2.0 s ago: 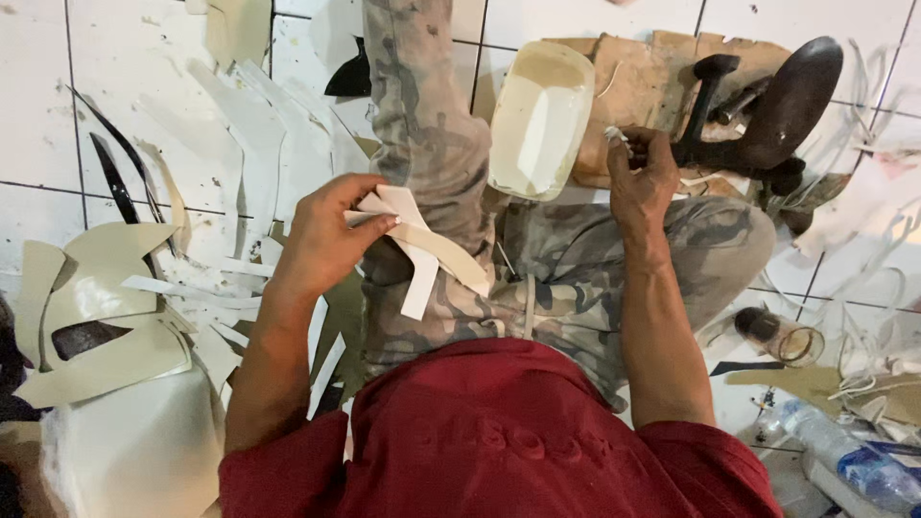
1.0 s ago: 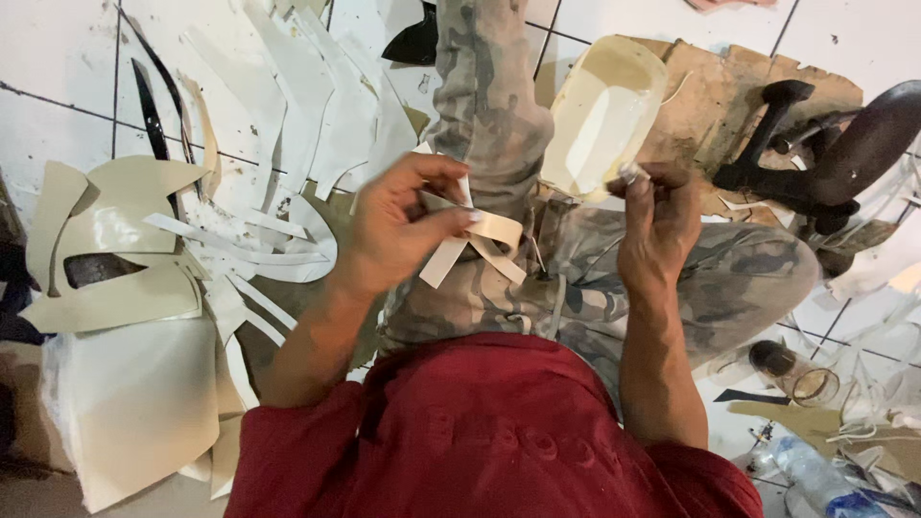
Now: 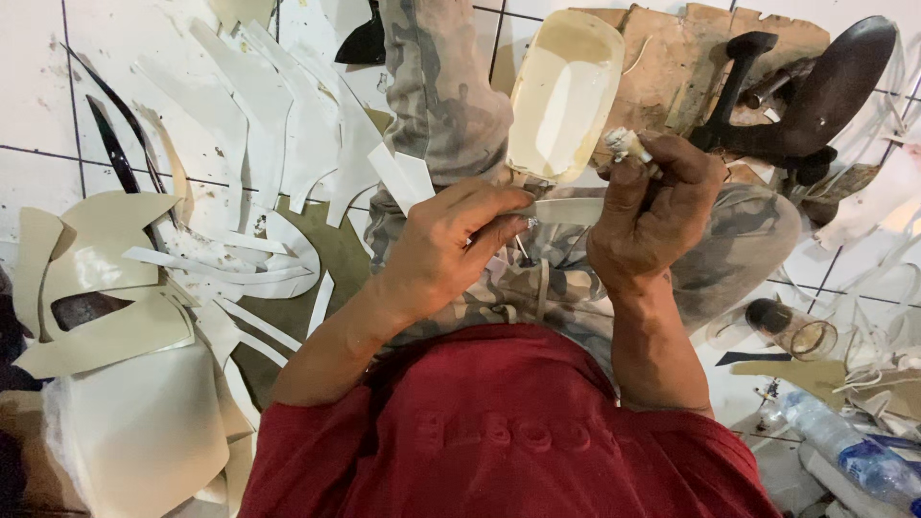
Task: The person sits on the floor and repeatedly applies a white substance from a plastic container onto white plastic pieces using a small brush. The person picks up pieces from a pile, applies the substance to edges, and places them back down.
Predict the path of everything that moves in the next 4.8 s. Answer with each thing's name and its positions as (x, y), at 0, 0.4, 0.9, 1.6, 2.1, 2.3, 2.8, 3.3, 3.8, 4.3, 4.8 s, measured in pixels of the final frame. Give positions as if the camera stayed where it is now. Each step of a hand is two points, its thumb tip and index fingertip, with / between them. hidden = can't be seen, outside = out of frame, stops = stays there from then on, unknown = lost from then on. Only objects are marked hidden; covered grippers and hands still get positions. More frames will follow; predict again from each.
small glue brush: (629, 147) (618, 148) (595, 149) (593, 142) (616, 127) (566, 115) (568, 134) (570, 150) (562, 168) (601, 159) (579, 172)
curved white and beige strip: (558, 211) (552, 208) (529, 210) (524, 181) (477, 127) (463, 107) (468, 102) (512, 109) (524, 101) (568, 86) (580, 114)
left hand: (522, 211)/(534, 192) (519, 212)/(526, 206) (505, 226)/(501, 205) (502, 194)/(530, 145) (495, 176)/(477, 139) (465, 158)/(451, 109) (473, 158)/(474, 129) (511, 178)/(517, 136) (518, 157)/(531, 113) (546, 148)/(573, 89) (543, 168)/(580, 108)
right hand: (646, 164)/(661, 146) (635, 166)/(652, 145) (605, 161)/(619, 143) (598, 156)/(617, 140) (630, 136)/(634, 122) (567, 125)/(578, 102) (534, 127)/(542, 135) (565, 150)/(569, 136) (566, 163)/(571, 156) (611, 165)/(622, 149) (582, 174)/(588, 162)

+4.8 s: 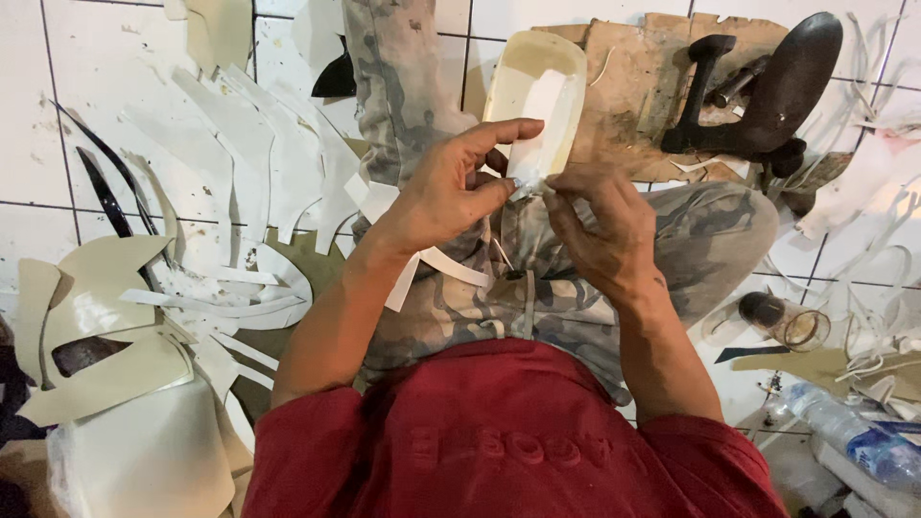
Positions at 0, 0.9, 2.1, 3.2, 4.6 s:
small glue brush: (543, 187) (553, 170) (551, 169) (546, 178) (586, 136)
curved white and beige strip: (538, 132) (541, 157) (527, 177) (519, 201) (507, 178)
left hand: (509, 186)/(538, 127) (519, 208)/(546, 148) (517, 219)/(543, 155) (514, 201)/(540, 159) (509, 211)/(529, 156)
right hand: (547, 188)/(549, 177) (566, 170)/(567, 161) (563, 169)/(563, 162) (563, 183)/(555, 175) (591, 141)/(598, 129)

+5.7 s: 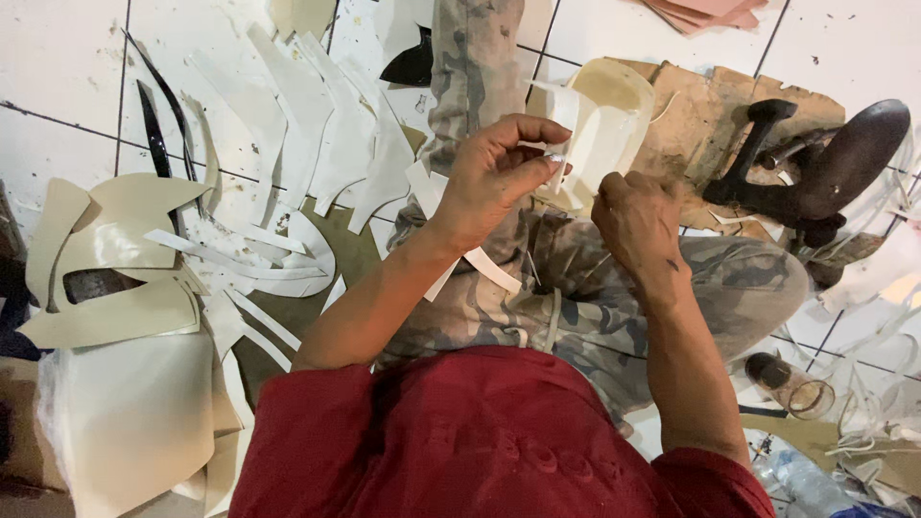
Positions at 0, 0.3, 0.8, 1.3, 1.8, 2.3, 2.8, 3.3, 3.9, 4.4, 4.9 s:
small glue brush: hidden hidden (632, 196) (627, 192) (613, 203) (626, 184) (619, 192) (639, 174) (619, 195) (622, 209) (628, 201)
curved white and beige strip: (563, 118) (572, 117) (591, 131) (602, 152) (608, 169) (614, 174) (614, 162) (616, 181) (606, 192) (614, 194) (598, 211)
left hand: (560, 161)/(563, 132) (565, 161)/(575, 136) (574, 172)/(593, 129) (572, 193)/(598, 148) (576, 205)/(609, 155) (575, 221)/(614, 166) (572, 218)/(609, 165) (570, 235)/(617, 165) (578, 220)/(612, 167) (576, 235)/(627, 167) (582, 232)/(623, 166)
right hand: (608, 194)/(611, 205) (607, 203)/(617, 205) (641, 202)/(648, 194) (636, 192)/(637, 189) (617, 202)/(621, 199) (637, 184)/(638, 180) (630, 193)/(629, 188) (653, 180)/(655, 174) (633, 198)/(634, 190) (619, 208)/(626, 207) (637, 202)/(644, 198)

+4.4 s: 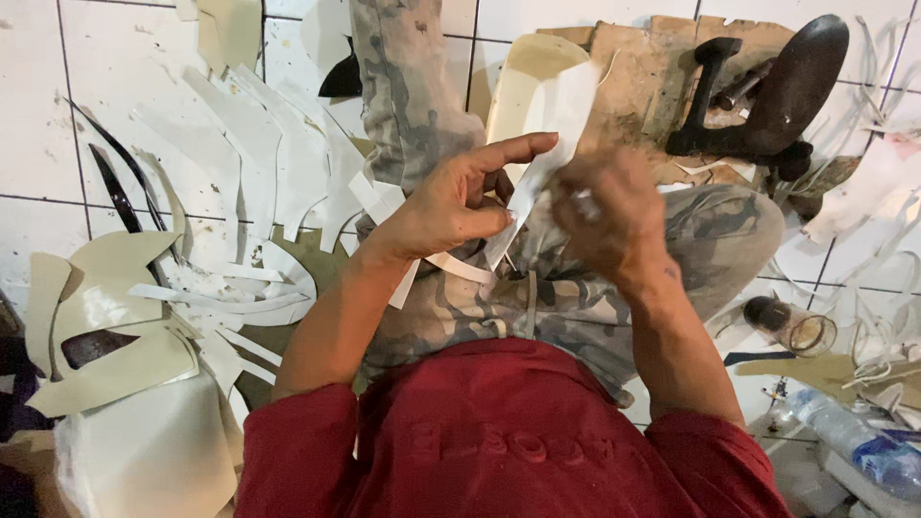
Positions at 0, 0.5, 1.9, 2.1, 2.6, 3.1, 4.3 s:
small glue brush: (555, 183) (558, 174) (593, 164) (583, 166) (584, 169) (626, 143) (627, 143)
curved white and beige strip: (541, 170) (536, 190) (542, 213) (544, 216) (533, 235) outside (195, 349)
left hand: (513, 218)/(548, 140) (521, 213)/(548, 140) (527, 226)/(558, 137) (527, 226)/(562, 131) (529, 233)/(565, 123) (221, 210)/(193, 152) (235, 318)/(226, 308)
right hand: (554, 182)/(557, 180) (569, 173)/(571, 169) (609, 163)/(607, 159) (593, 163)/(590, 159) (599, 159)/(596, 158) (638, 149)/(639, 141) (638, 147)/(639, 148)

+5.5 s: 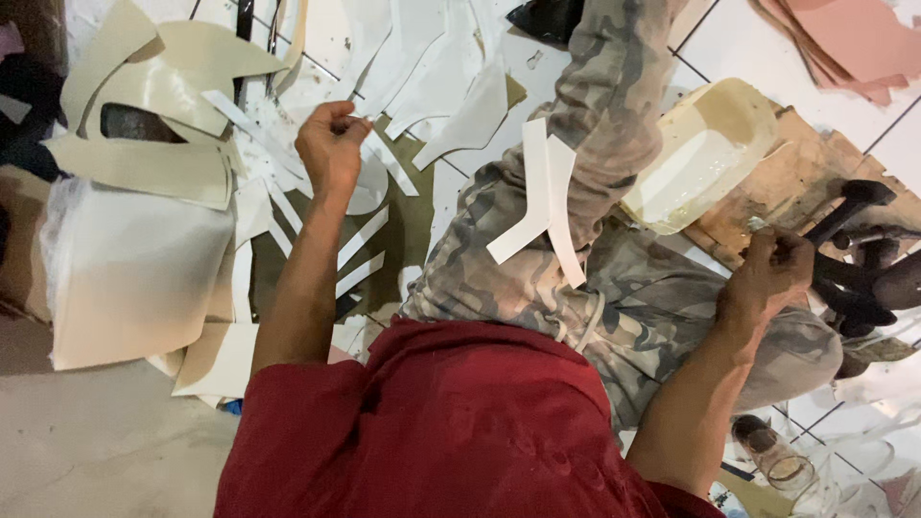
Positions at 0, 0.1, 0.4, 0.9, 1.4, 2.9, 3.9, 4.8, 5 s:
angled white and beige strip: (535, 199) (535, 199) (535, 199) (535, 199) (545, 193) (584, 174) (602, 166) (650, 196) (659, 197)
left hand: (367, 122)/(354, 108) (380, 118)/(370, 106) (421, 93)/(424, 78) (467, 107)/(468, 78) (533, 145)/(529, 116) (521, 235)/(537, 232) (556, 150)/(528, 100) (672, 110)/(729, 135) (677, 114)/(739, 145)

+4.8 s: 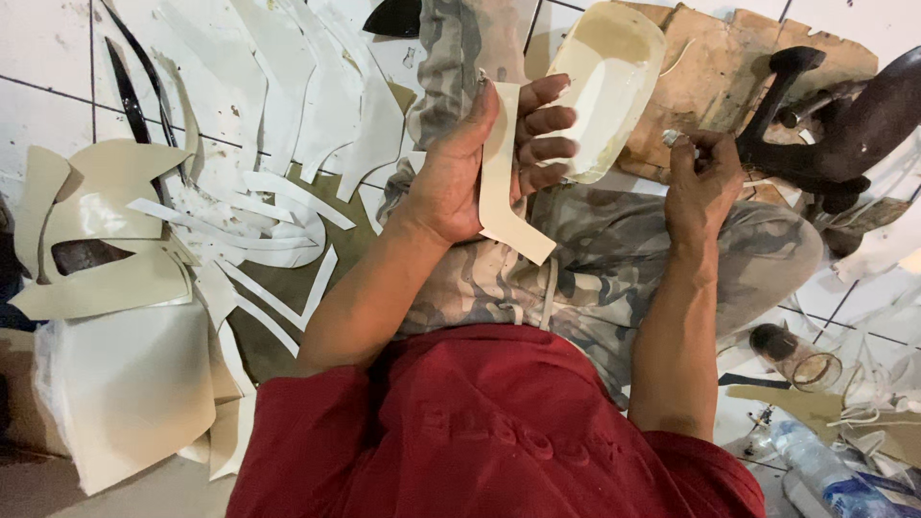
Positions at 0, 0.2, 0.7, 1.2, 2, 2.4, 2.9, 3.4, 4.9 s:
small glue brush: (673, 140) (673, 139) (672, 139) (673, 140) (631, 132) (606, 127) (627, 176) (588, 202) (614, 191)
angled white and beige strip: (498, 180) (499, 181) (496, 174) (490, 161) (489, 158) (539, 130) (588, 87) (595, 100) (590, 169)
left hand: (490, 86)/(563, 86) (484, 93)/(575, 93) (473, 82)/(554, 79) (477, 71)/(553, 79) (496, 171)/(497, 98) (548, 166)/(553, 104) (574, 163)/(606, 112) (566, 180)/(615, 120) (548, 207)/(602, 151)
right hand: (685, 142)/(685, 139) (685, 147)/(684, 145) (683, 142)/(684, 137) (685, 143)/(686, 140) (593, 126)/(594, 138) (606, 126)/(609, 121) (641, 183)/(648, 169) (595, 208)/(600, 200) (621, 194)/(625, 189)

